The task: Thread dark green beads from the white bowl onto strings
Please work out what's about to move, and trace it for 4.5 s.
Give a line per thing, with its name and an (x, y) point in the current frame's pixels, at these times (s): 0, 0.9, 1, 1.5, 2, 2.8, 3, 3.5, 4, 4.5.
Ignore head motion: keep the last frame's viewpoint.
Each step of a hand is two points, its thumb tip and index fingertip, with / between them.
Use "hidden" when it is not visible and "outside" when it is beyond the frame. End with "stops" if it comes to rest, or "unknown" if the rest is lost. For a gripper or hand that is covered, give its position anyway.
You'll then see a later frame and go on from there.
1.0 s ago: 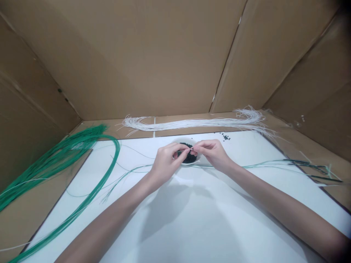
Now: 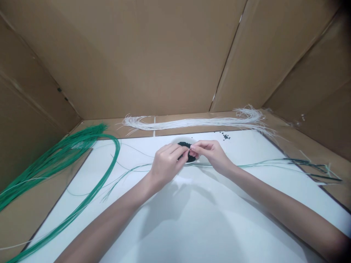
thin pale green beading string: (189, 149) (189, 148) (188, 150) (189, 150) (180, 143) (184, 143) (187, 146) stops
left hand: (187, 153)/(189, 153) (187, 152)/(189, 150) (186, 152)/(189, 147) (188, 153)/(190, 153) (179, 147)/(181, 145) (183, 147)/(185, 149) (186, 148)/(188, 151) (188, 150)/(190, 152) (186, 149)/(189, 153) (185, 151)/(189, 154)
right hand: (192, 148)/(191, 153) (192, 151)/(190, 151) (192, 152)/(189, 153) (194, 152)/(190, 154) (187, 152)/(184, 148) (192, 146)/(188, 146) stops

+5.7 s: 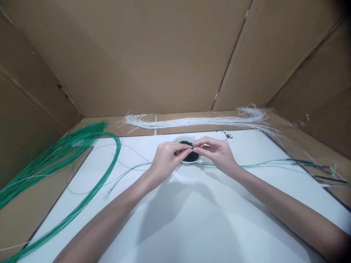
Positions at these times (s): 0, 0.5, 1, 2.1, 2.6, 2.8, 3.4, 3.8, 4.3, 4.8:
thin pale green beading string: (192, 148) (190, 149) (185, 145) (189, 144) stops
left hand: (190, 151)/(193, 150) (189, 152)/(190, 152) (183, 147)/(185, 147) (186, 147)/(189, 149) stops
right hand: (196, 150)/(193, 148) (196, 150)/(191, 152) (190, 153)/(186, 147) (198, 142)/(195, 142) (199, 143)/(197, 140) (199, 142)/(197, 138) (199, 143)/(195, 140) (199, 144)/(195, 141) (197, 145)/(193, 145) (198, 144)/(194, 146)

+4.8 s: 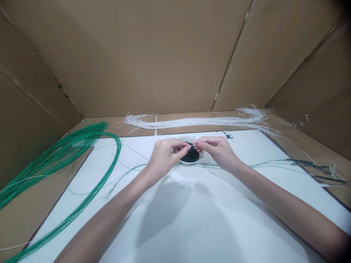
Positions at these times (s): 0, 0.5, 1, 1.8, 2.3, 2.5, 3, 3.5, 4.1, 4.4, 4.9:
thin pale green beading string: (190, 145) (191, 145) (191, 145) (191, 146) (191, 145) (193, 145) (193, 145) (191, 147) (181, 142) (180, 143) (188, 145)
left hand: (188, 148)/(192, 150) (188, 147)/(191, 150) (188, 147)/(191, 150) (188, 148)/(192, 151) (188, 149)/(193, 148) (188, 150)/(197, 146) (190, 149)/(196, 146) (192, 153)/(194, 147) (181, 144)/(181, 147) (178, 145)/(179, 147) (185, 147)/(188, 148)
right hand: (198, 145)/(195, 146) (199, 144)/(196, 146) (199, 144)/(196, 147) (200, 145)/(196, 147) (199, 145)/(195, 149) (199, 144)/(196, 149) (197, 146)/(195, 149) (196, 149)/(192, 149) (190, 155)/(186, 154) (190, 153)/(187, 156) (198, 144)/(195, 145)

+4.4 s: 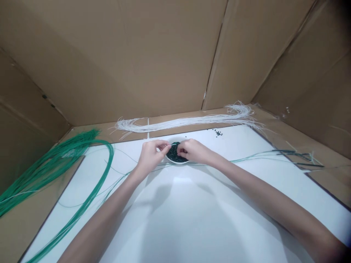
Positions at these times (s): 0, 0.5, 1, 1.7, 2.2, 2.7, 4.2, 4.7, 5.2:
thin pale green beading string: (171, 145) (178, 146) (180, 147) (180, 147) (181, 146) (180, 146) (181, 150) (178, 155) (181, 151)
left hand: (169, 146)/(171, 149) (175, 148)/(179, 149) (177, 150)/(180, 150) (177, 150)/(181, 150) (177, 149)/(181, 150) (178, 149)/(181, 149) (184, 155)/(182, 153) (168, 136)/(184, 151) (181, 154)/(182, 155)
right hand: (182, 153)/(180, 157) (188, 144)/(186, 145) (188, 146)/(185, 146) (187, 146)/(185, 149) (188, 145)/(187, 150) (187, 146)/(186, 149) (186, 149)/(184, 153) stops

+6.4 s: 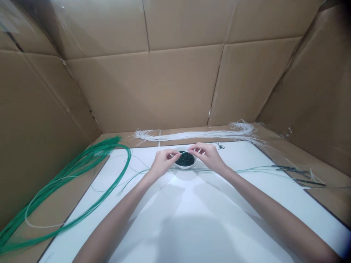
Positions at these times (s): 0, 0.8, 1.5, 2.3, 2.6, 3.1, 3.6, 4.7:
right hand: (190, 151)/(189, 153) (188, 157)/(186, 159) (187, 155)/(187, 159) (180, 156)/(180, 158) (181, 155)/(180, 158) (181, 155)/(181, 158) (180, 156)/(180, 158) (181, 154)/(183, 159)

